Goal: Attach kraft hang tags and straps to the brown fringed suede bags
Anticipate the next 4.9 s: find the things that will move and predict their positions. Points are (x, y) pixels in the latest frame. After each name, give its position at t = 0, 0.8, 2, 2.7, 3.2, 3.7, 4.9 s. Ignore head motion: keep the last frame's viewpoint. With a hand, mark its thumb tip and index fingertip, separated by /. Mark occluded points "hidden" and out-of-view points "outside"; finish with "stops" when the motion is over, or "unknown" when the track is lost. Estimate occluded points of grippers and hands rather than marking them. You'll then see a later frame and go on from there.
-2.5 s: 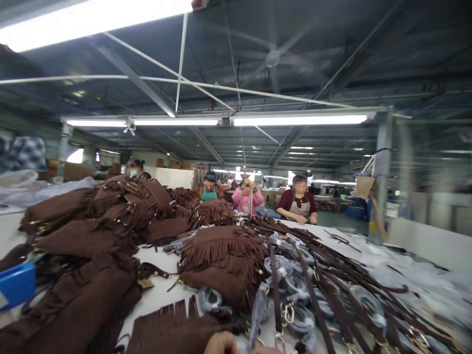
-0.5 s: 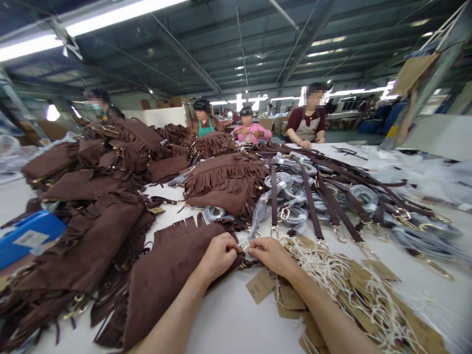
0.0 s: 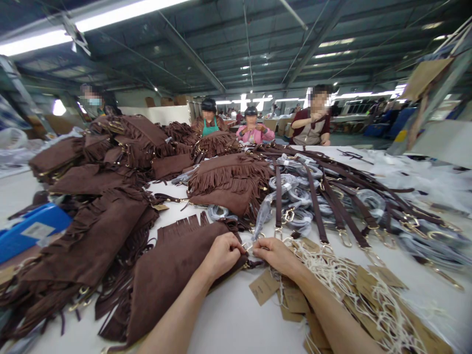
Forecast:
kraft hang tag: (264, 287) (264, 287) (264, 287) (264, 287) (264, 287) (268, 277) (253, 251)
left hand: (235, 252)/(246, 256) (235, 251)/(246, 255) (239, 251)/(246, 256) (242, 251)/(246, 257) (237, 245)/(238, 248) (241, 239)/(241, 243) (231, 235)/(231, 240)
right hand: (255, 252)/(257, 259) (253, 252)/(255, 259) (250, 250)/(249, 258) (250, 252)/(251, 259) (252, 250)/(252, 253) (248, 241)/(247, 247) (254, 242)/(249, 243)

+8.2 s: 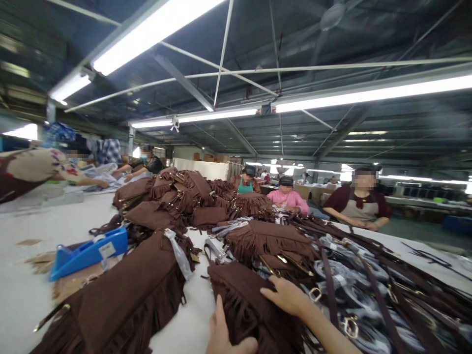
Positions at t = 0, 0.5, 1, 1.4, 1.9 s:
brown fringed suede bag: (247, 305) (256, 274) outside outside outside
right hand: (263, 288)/(268, 287) (272, 252)/(266, 249) outside (259, 330)/(247, 323) outside

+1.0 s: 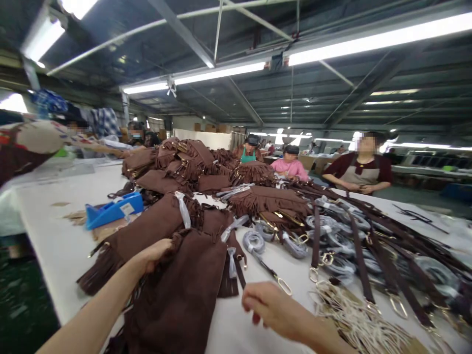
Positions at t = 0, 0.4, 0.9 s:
brown fringed suede bag: (184, 290) (190, 286) (201, 277)
left hand: (186, 243)/(186, 252) (188, 262)/(202, 249) (207, 255)/(215, 254)
right hand: (251, 307)/(251, 322) (254, 256)/(245, 253) (270, 277)/(263, 278)

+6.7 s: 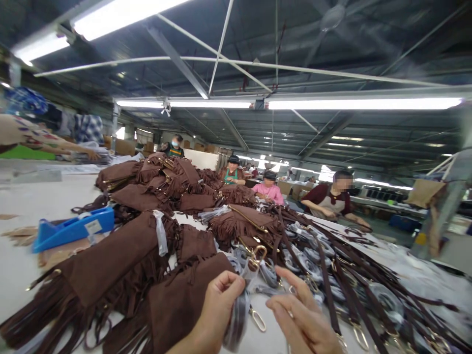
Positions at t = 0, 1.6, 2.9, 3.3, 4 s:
brown fringed suede bag: (181, 305) (181, 305) (181, 305) (205, 287) (198, 288)
coiled strap in plastic wrap: (237, 313) outside outside outside outside
left hand: (249, 279)/(243, 292) (240, 296)/(237, 314) (265, 299)/(261, 302) (196, 324)/(214, 307) (182, 285)/(193, 294)
right hand: (278, 298)/(270, 305) (284, 317)/(292, 347) (267, 306)/(259, 319) (261, 308)/(248, 311) (229, 315)/(223, 315)

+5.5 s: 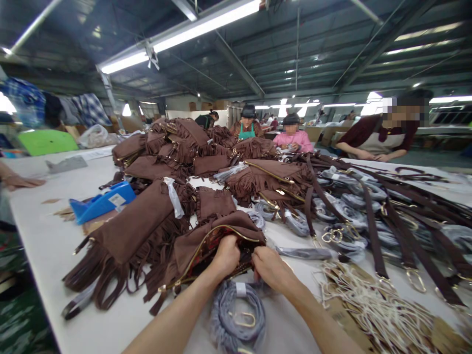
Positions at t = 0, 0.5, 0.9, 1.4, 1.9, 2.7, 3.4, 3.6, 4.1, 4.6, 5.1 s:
brown fringed suede bag: (210, 244) (210, 243) (210, 242) (210, 244) (202, 249) (201, 248) (199, 249) (197, 250) (197, 248) (198, 250) (207, 250)
coiled strap in plastic wrap: (239, 315) (239, 315) (239, 315) (239, 315) (239, 315) (239, 315) (239, 315) (239, 315) (239, 315) (239, 315) (227, 300)
right hand: (256, 256)/(255, 271) (255, 254)/(252, 269) (256, 256)/(252, 269) (257, 249)/(252, 256) unknown

